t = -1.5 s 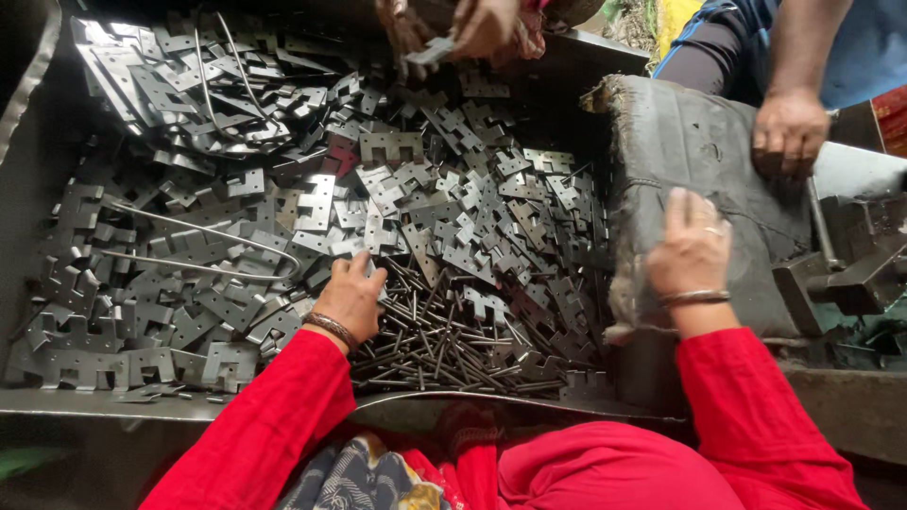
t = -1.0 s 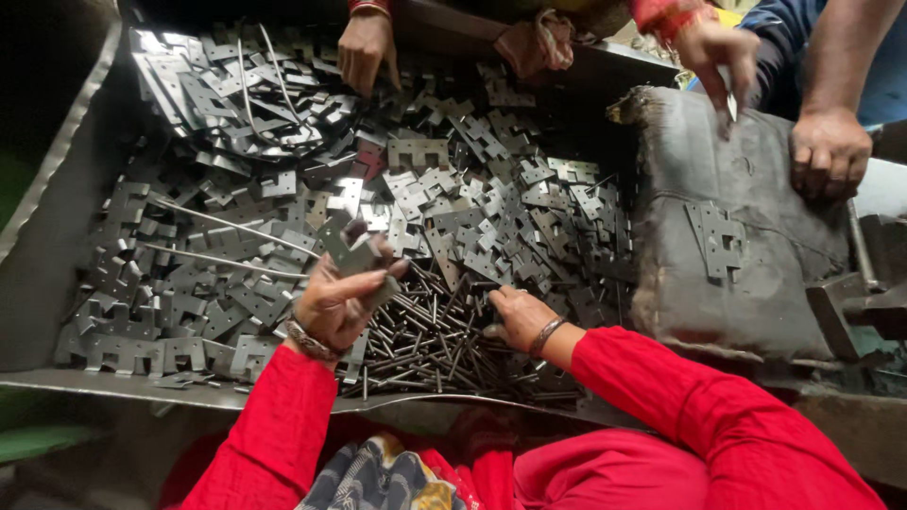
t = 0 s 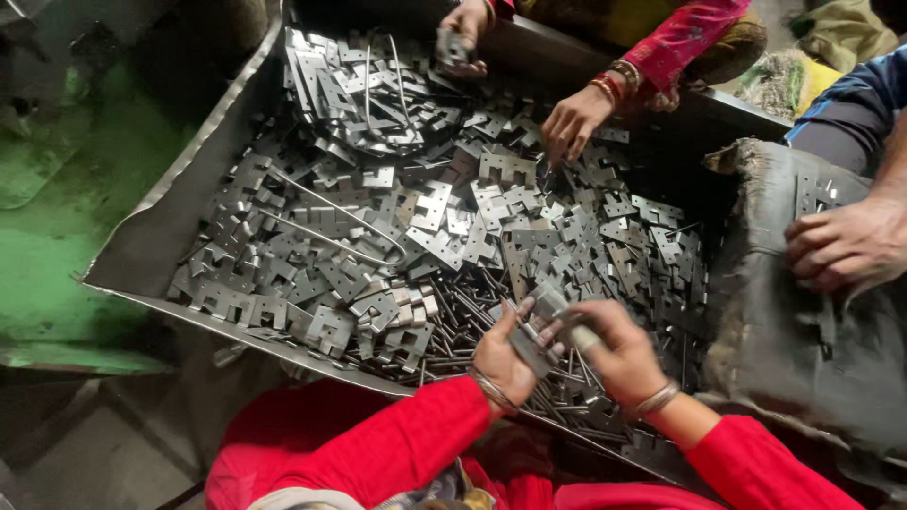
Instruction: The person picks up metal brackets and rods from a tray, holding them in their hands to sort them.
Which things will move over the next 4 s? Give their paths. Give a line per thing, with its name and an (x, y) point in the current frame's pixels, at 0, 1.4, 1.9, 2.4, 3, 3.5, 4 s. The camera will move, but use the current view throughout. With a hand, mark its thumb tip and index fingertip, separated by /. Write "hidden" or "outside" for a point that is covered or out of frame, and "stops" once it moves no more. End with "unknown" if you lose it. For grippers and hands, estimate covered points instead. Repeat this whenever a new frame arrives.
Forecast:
notched steel bracket: (526, 341) (804, 309) (804, 309) (804, 309) hidden hidden hidden
notched steel bracket: hidden (417, 275) (501, 342) (503, 359) (493, 346) (830, 267) (816, 318)
left hand: (510, 304)/(535, 300) (384, 240)/(422, 225) (488, 334)/(489, 333) (492, 351)/(497, 346) (496, 314)/(511, 307) (354, 283)/(352, 278) (452, 320)/(446, 310)
right hand: (580, 333)/(577, 307) (596, 320)/(588, 296) (566, 354)/(568, 323) (527, 347)/(541, 301) (512, 361)/(500, 310) (800, 305)/(828, 260) (586, 287)/(585, 254)

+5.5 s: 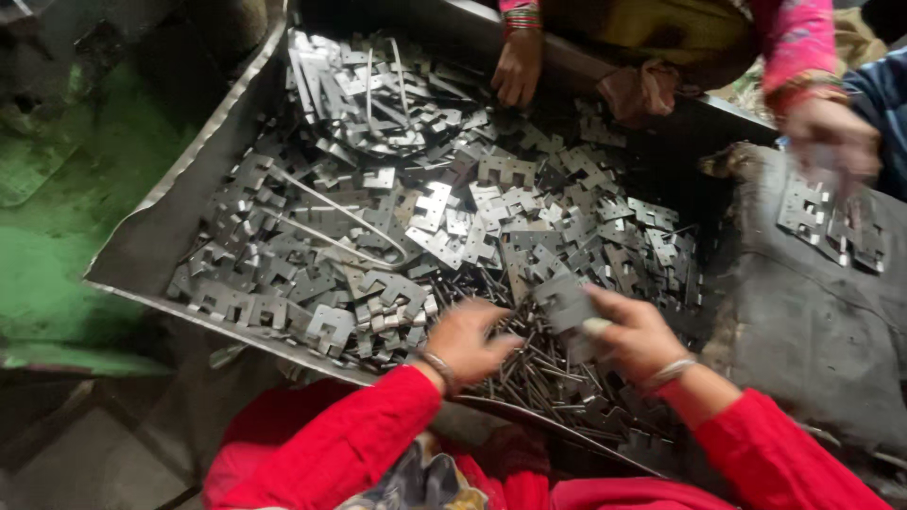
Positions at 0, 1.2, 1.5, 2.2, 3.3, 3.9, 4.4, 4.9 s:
notched steel bracket: (570, 312) (823, 325) (823, 325) hidden hidden hidden hidden hidden
notched steel bracket: hidden (511, 317) (501, 363) (506, 331) (794, 271) (847, 330) (847, 330) hidden
notched steel bracket: hidden hidden hidden hidden hidden hidden (503, 281) (532, 306)
left hand: (505, 339)/(493, 315) (498, 327)/(511, 315) (485, 358)/(491, 353) (491, 300)/(528, 305) (445, 301)/(438, 274) (426, 304)/(417, 256) (474, 273)/(475, 265) (521, 304)/(520, 296)
right hand: (596, 325)/(589, 287) (558, 291)/(551, 259) (615, 273)/(603, 265) (518, 352)/(509, 303) (808, 288)/(816, 265) (607, 301)/(601, 278) (593, 314)/(592, 301) (611, 346)/(594, 314)

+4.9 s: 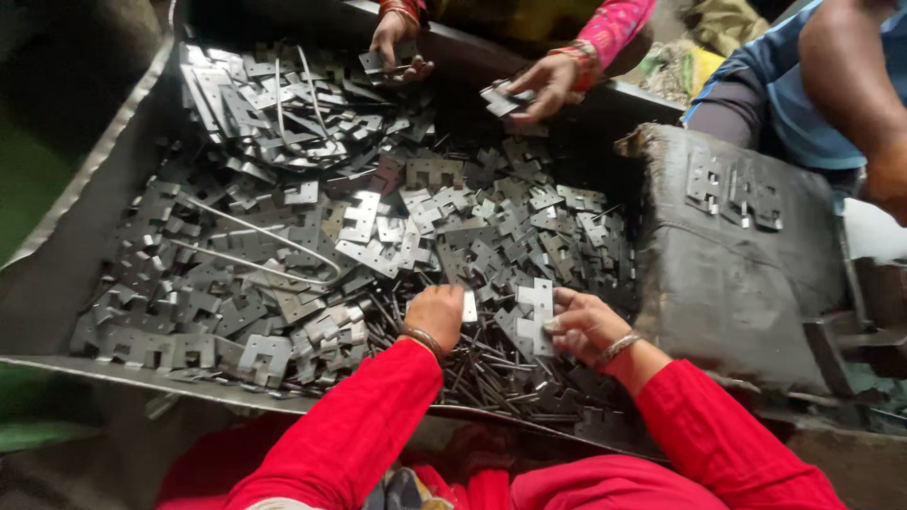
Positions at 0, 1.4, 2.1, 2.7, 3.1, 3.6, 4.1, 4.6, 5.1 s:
notched steel bracket: (465, 305) hidden (727, 277) (727, 277) (727, 277) (727, 277) hidden hidden hidden
notched steel bracket: hidden hidden (373, 295) (469, 348) (419, 323) (509, 308) (697, 247) (701, 262) (701, 262)
notched steel bracket: hidden hidden hidden hidden hidden hidden hidden (385, 287) (436, 325)
left hand: (458, 304)/(455, 296) (351, 325)/(350, 300) (386, 308)/(389, 259) (453, 346)/(462, 337) (419, 290)/(437, 287) (438, 359)/(423, 338) (378, 352)/(374, 330) (383, 315)/(380, 284) (428, 329)/(427, 313)
right hand: (545, 331)/(527, 302) (718, 272)/(726, 235) (521, 346)/(513, 301) (558, 331)/(548, 301) (527, 324)/(519, 298) (536, 324)/(521, 292) (700, 278)/(703, 231) (538, 309)/(540, 308) (521, 308)/(522, 303)

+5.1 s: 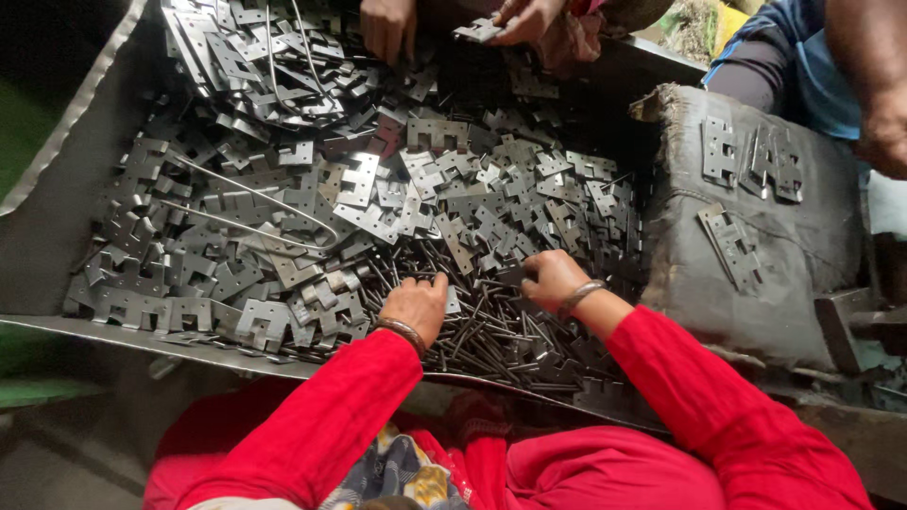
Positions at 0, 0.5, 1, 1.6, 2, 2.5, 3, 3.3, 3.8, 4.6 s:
notched steel bracket: (448, 299) (425, 289) (380, 361) (744, 193) (767, 226) (767, 226) hidden hidden hidden hidden
notched steel bracket: hidden hidden hidden hidden hidden hidden (381, 284) (460, 310) (608, 240) (735, 255)
left hand: (435, 300)/(434, 284) (436, 295)/(443, 297) (434, 278)/(474, 285) (376, 307)/(370, 267) (379, 314)/(380, 290) (383, 299)/(389, 295) (398, 304)/(401, 246) (442, 277)/(473, 277) (391, 337)/(391, 303) (403, 331)/(390, 313)
right hand: (531, 282)/(532, 278) (554, 288)/(548, 272) (472, 342)/(441, 301) (738, 246)/(750, 197) (589, 269)/(584, 260) (551, 316)/(548, 300) (539, 289)/(541, 266) (479, 322)/(479, 292) (635, 257)/(631, 221) (497, 264)/(489, 218)

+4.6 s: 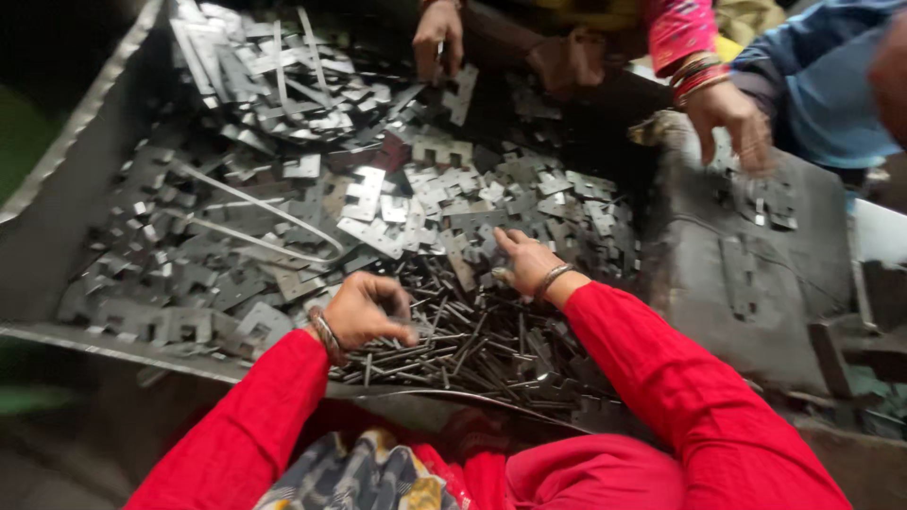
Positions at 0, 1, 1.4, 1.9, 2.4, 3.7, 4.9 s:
notched steel bracket: (401, 320) (419, 280) (450, 310) (619, 232) (774, 288) (774, 280) hidden
notched steel bracket: hidden hidden hidden hidden (336, 334) (414, 274) (389, 302)
left hand: (407, 341)/(395, 321) (430, 296)/(436, 287) (437, 274)/(472, 282) (290, 315)/(255, 294) (335, 310)/(313, 275) (398, 271)/(399, 270) (403, 283)/(413, 271)
right hand: (503, 275)/(496, 228) (542, 262)/(535, 249) (470, 329)/(461, 273) (637, 258)/(639, 215) (702, 262)/(712, 224) (529, 298)/(500, 259) (521, 284)/(499, 257)

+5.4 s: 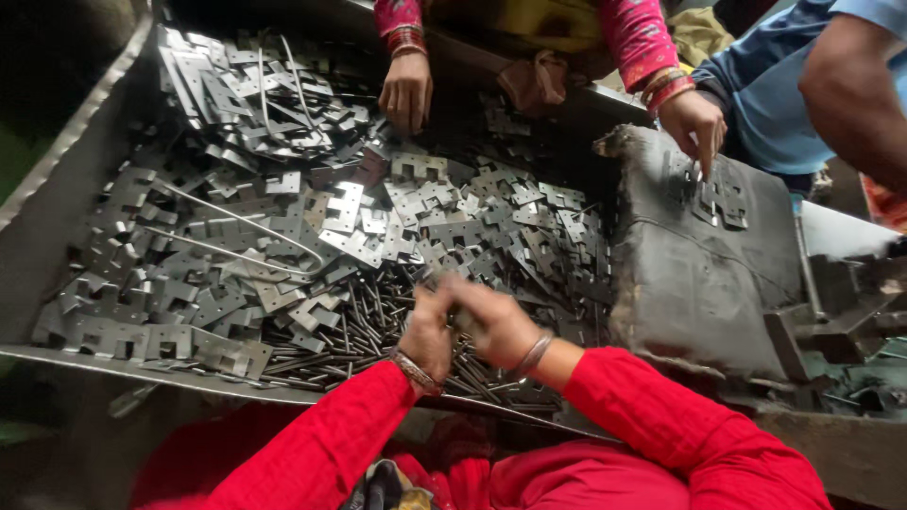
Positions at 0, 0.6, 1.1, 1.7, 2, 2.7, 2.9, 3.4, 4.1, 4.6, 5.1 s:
notched steel bracket: (451, 309) (639, 251) (727, 284) stops
notched steel bracket: hidden hidden (326, 257) (416, 310) (361, 320) (480, 309) (498, 309) (572, 287) (724, 284) stops
notched steel bracket: hidden hidden hidden hidden hidden hidden hidden (307, 304) (423, 281) (383, 265) (470, 369)
left hand: (429, 277)/(453, 283) (431, 331)/(428, 318) (330, 228)/(347, 219) (399, 329)/(401, 319) (363, 295)/(376, 290) (325, 378)/(339, 306) (303, 369)/(332, 309) (298, 296)/(312, 270) (426, 279)/(431, 270) (390, 243)/(399, 233) (453, 368)/(459, 352)
right hand: (462, 321)/(453, 275) (627, 269)/(646, 233) (507, 301)/(515, 285) (524, 340)/(508, 313) (520, 319)/(506, 288) (500, 318)/(487, 280) (514, 321)/(502, 285) (588, 301)/(586, 263) (645, 311)/(633, 289) (533, 409)/(526, 343) (544, 398)/(515, 341)

